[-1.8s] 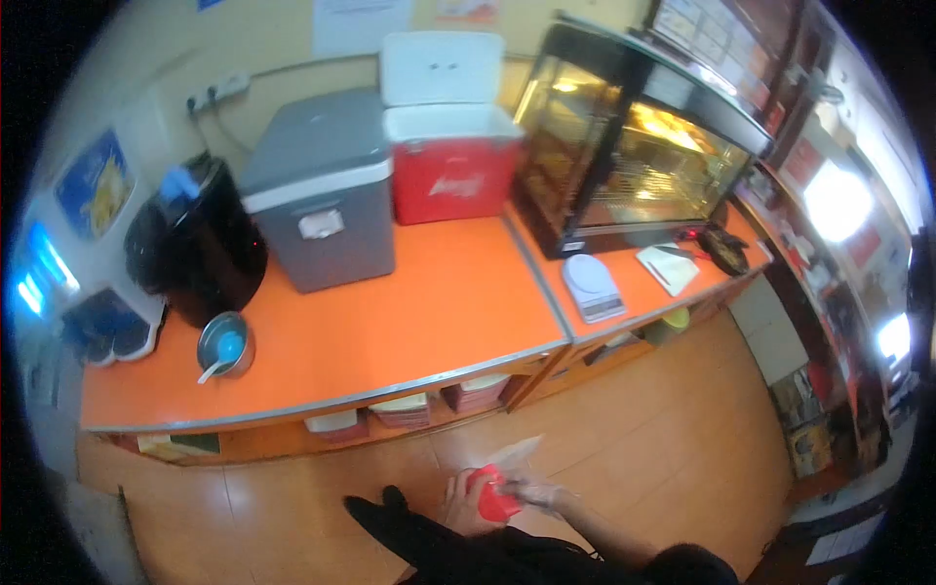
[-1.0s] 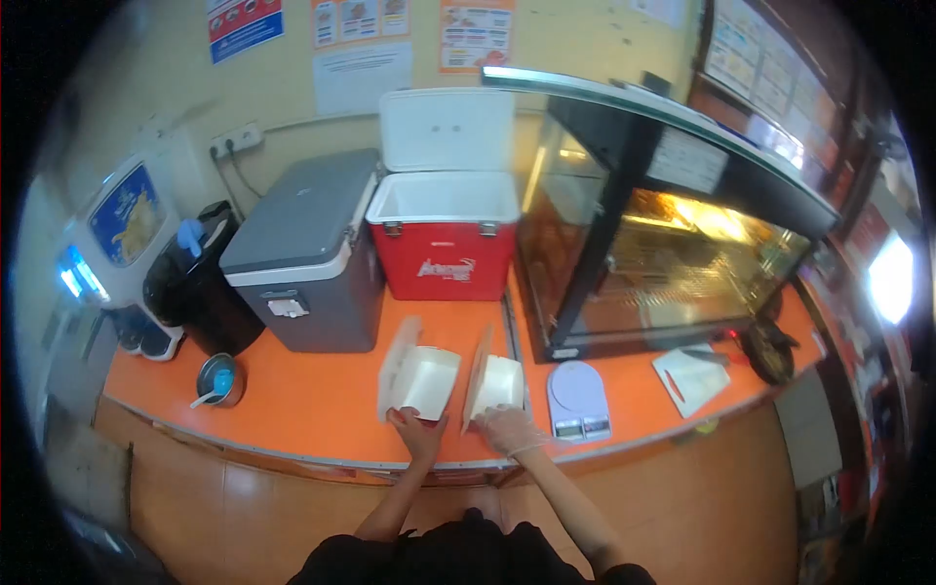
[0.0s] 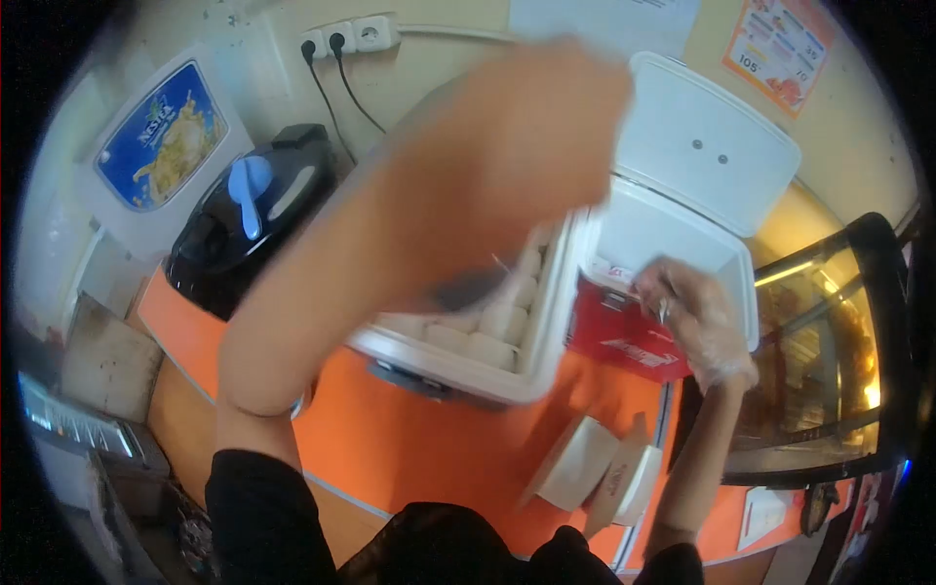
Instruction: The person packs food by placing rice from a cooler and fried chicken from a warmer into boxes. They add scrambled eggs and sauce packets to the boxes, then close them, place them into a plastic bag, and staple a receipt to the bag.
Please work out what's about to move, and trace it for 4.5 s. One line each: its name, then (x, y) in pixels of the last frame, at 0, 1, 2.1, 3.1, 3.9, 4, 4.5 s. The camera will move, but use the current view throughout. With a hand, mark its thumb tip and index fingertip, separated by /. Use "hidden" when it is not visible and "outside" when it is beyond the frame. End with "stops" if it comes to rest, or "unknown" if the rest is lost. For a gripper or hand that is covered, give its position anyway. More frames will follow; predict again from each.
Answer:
grey cooler lid: (424, 161) (367, 112) (426, 95) outside stops
rice ball in plain white wrap: hidden (630, 442) hidden (567, 485) stops
rice ball in red-printed wrap: hidden hidden (613, 293) hidden (655, 527) stops
sliding glass warmer door: (771, 378) (771, 378) (771, 378) (771, 378) (805, 436) (809, 439) (835, 455)
left hand: (527, 181)/(532, 148) (268, 16)/outside (408, 97)/(429, 72) (750, 546)/(772, 521) (786, 514)/(807, 488) (793, 514)/(811, 487) (815, 509)/(820, 482)
right hand: (641, 286)/(636, 292) (633, 465)/(651, 446) (597, 302)/(599, 292) (663, 537)/(658, 527) (749, 533)/(746, 529) (746, 515)/(743, 511) (784, 505)/(781, 497)

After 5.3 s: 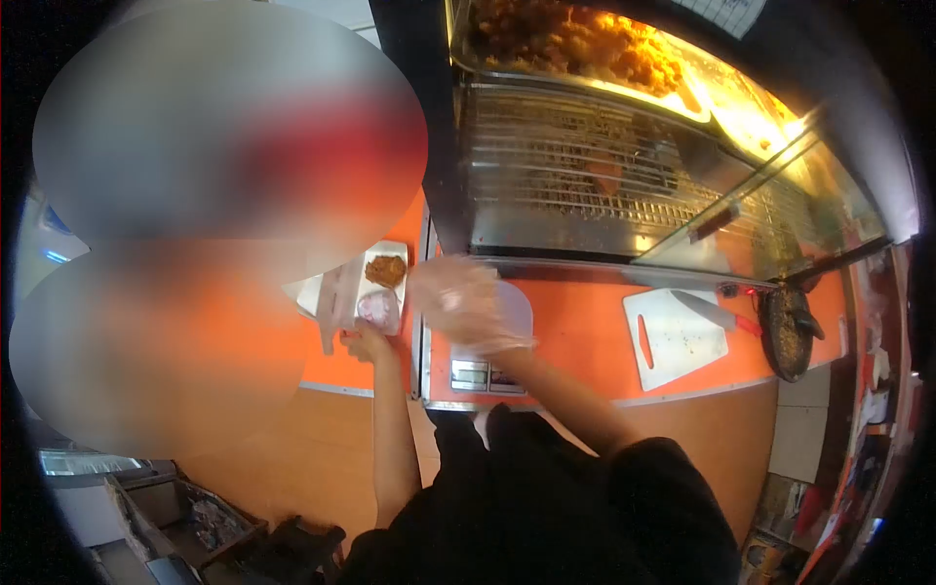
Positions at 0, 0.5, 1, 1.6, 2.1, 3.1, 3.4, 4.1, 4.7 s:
red and white takeout box: (307, 292) (307, 292) (307, 292) (307, 292) (307, 292) (365, 239) (451, 299) (702, 474) (828, 410)
red and white takeout box: (374, 288) (376, 317) (367, 349) (371, 375) (370, 388) (312, 387) (307, 407) (663, 423) (829, 324)
rice ball in plain white wrap: (313, 294) (313, 294) (313, 294) (313, 294) (313, 294) (362, 259) (426, 316) (691, 458) (823, 400)
rice ball in red-printed wrap: (377, 307) (371, 337) (366, 369) (369, 399) (371, 406) (321, 404) (311, 423) (628, 417) (819, 324)
darker fried chicken piece: (385, 271) (384, 299) (381, 330) (386, 362) (380, 368) (330, 366) (324, 390) (668, 424) (829, 332)
golden fried chicken piece: hidden hidden hidden hidden (424, 327) (387, 229) (462, 302) (700, 481) (827, 414)
left hand: (354, 316)/(344, 333) (330, 351)/(327, 353) (334, 372)/(337, 372) (363, 390)/(351, 386) (363, 406)/(359, 396) (306, 399)/(292, 405) (299, 418)/(278, 416) (718, 419)/(707, 375) (832, 321)/(823, 303)
right hand: (424, 293)/(426, 277) (510, 196)/(517, 194) (520, 148)/(534, 128) (526, 100)/(524, 92) (420, 364)/(436, 323) (379, 212)/(382, 213) (486, 264)/(481, 263) (769, 484)/(757, 488) (843, 415)/(837, 420)

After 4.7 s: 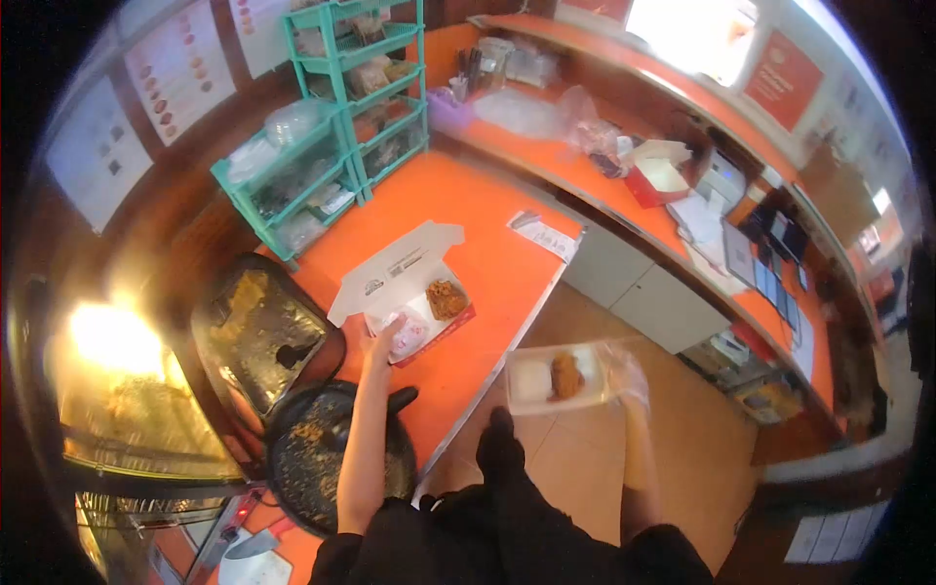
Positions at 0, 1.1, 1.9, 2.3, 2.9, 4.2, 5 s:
red and white takeout box: (557, 377) (460, 240) stops
rice ball in plain white wrap: (531, 380) (445, 258) stops
darker fried chicken piece: (446, 300) (422, 284) stops
golden fried chicken piece: (566, 376) (462, 241) stops
thin pen: hidden hidden hidden (518, 69) (553, 220) (573, 246) (525, 218)
left hand: (400, 319)/(378, 309) (561, 229)/(540, 213) (535, 234)/(520, 211) (534, 236)/(520, 214) (559, 235)/(524, 210) (563, 237)/(528, 214) (561, 236)/(529, 223)
right hand: (596, 352)/(602, 351) (552, 181)/(549, 180) (471, 74)/(475, 71) (518, 53)/(512, 53) (551, 214)/(548, 214) (569, 227)/(564, 224) (520, 187)/(520, 187)

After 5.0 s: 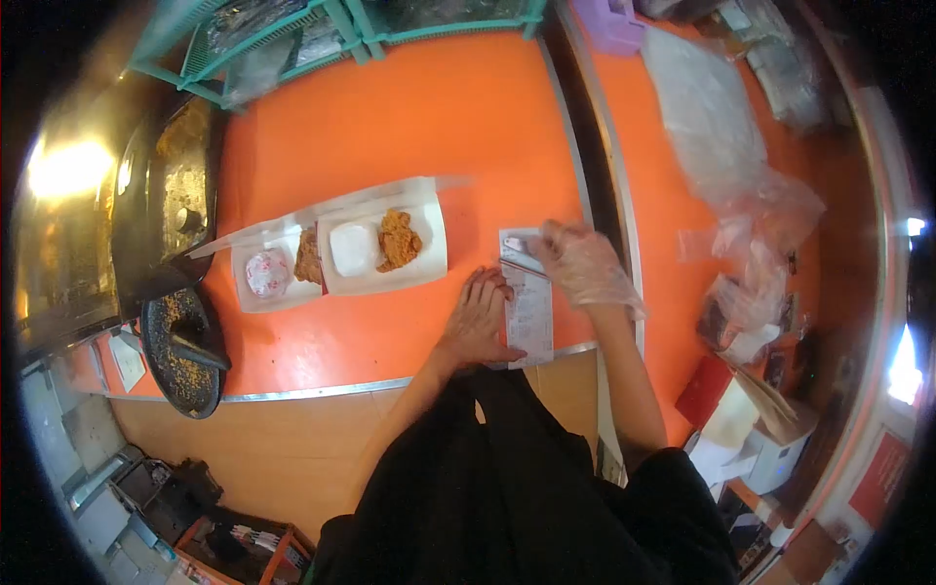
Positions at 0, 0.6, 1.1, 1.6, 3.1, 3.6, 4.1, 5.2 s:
red sauce packet: hidden hidden outside hidden hidden hidden (263, 302) (267, 296)
left hand: (522, 350)/(507, 292) (524, 328)/(502, 295) (424, 347)/(416, 339) (335, 296)/(328, 279) unknown
right hand: (542, 244)/(550, 236) outside outside (350, 297)/(342, 281) unknown

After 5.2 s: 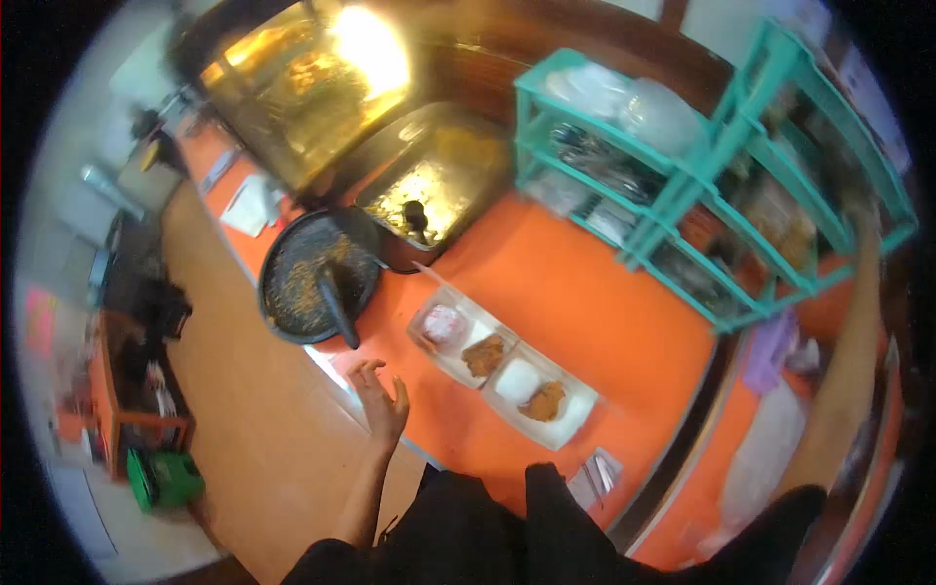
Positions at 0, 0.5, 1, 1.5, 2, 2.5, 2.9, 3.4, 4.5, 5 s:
brown sauce packet: hidden hidden (719, 325) (535, 415) (546, 419) (502, 395) (515, 405) stops
green sauce packet: hidden hidden hidden hidden hidden hidden hidden hidden (711, 335) (468, 347)
green sauce packet: hidden hidden hidden hidden hidden hidden hidden hidden (716, 334) (551, 393)
dark transparent tray cover: (424, 183) (424, 183) (429, 190) (456, 83) (491, 54) hidden hidden hidden hidden hidden
left hand: (397, 379)/(385, 364) (400, 396)/(390, 381) (382, 254)/(402, 258) (425, 71)/(431, 81) (532, 5)/(509, 2) (552, 355)/(565, 340) (515, 415)/(528, 396) (509, 450)/(505, 444) (531, 388)/(533, 380) (467, 356)/(471, 339)
right hand: (816, 213)/(827, 187) (507, 395)/(508, 371) (581, 389)/(588, 369) (547, 423)/(552, 415) (556, 427)/(560, 418) (515, 403)/(534, 388) (548, 462)/(554, 456) (676, 427)/(682, 417) (708, 345)/(707, 340) (556, 400)/(560, 383)

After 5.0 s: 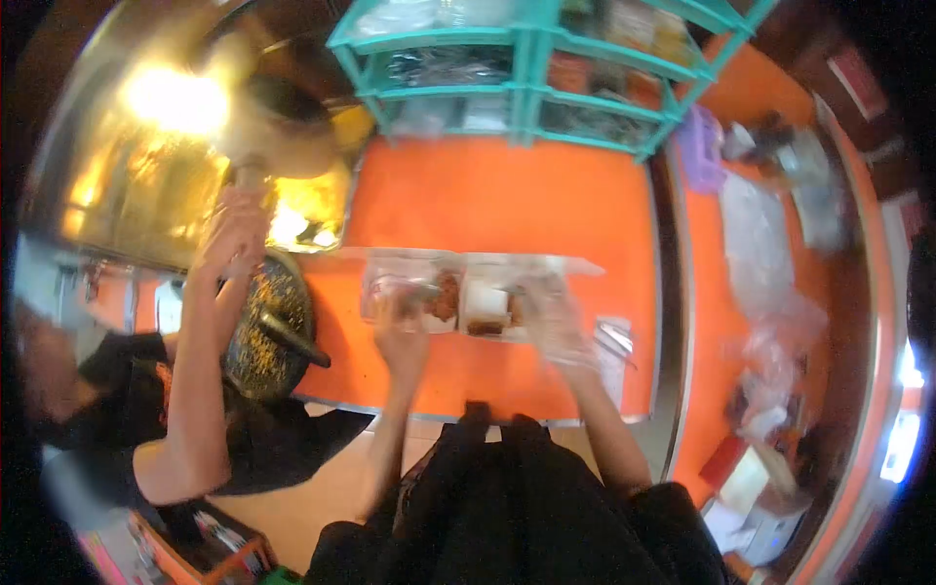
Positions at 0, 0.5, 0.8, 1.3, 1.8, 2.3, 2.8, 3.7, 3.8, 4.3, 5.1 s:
golden fried chicken piece: (519, 306) (519, 306) (519, 306) (519, 306) (519, 306) (519, 306) (544, 311) (558, 307) stops
brown sauce packet: (486, 326) (486, 326) (486, 326) (486, 326) (518, 326) (511, 327) (523, 337) stops
green sauce packet: (415, 297) (386, 275) (384, 276) (380, 278) (380, 278) (380, 278) (380, 278) (380, 278) (380, 278) (380, 278) hidden
green sauce packet: (516, 290) (486, 292) (497, 295) (497, 295) (497, 295) (497, 295) (504, 290) (516, 298) (528, 300) (520, 298) (520, 298)
left hand: (419, 306)/(413, 288) (398, 295)/(386, 268) (423, 316)/(421, 282) (484, 328)/(481, 285) (514, 324)/(518, 283) (500, 317)/(490, 277) (507, 310)/(503, 275) (519, 317)/(526, 285) (527, 314)/(533, 287) (437, 324)/(437, 303) (376, 331)/(379, 322)
right hand: (526, 294)/(521, 277) (488, 305)/(489, 290) (524, 312)/(524, 292) (560, 303)/(572, 282) (566, 296)/(573, 283) (533, 321)/(535, 320) (542, 315)/(546, 300) (561, 340)/(572, 317) (548, 352)/(553, 337) (517, 327)/(522, 310) (386, 308)/(385, 281)

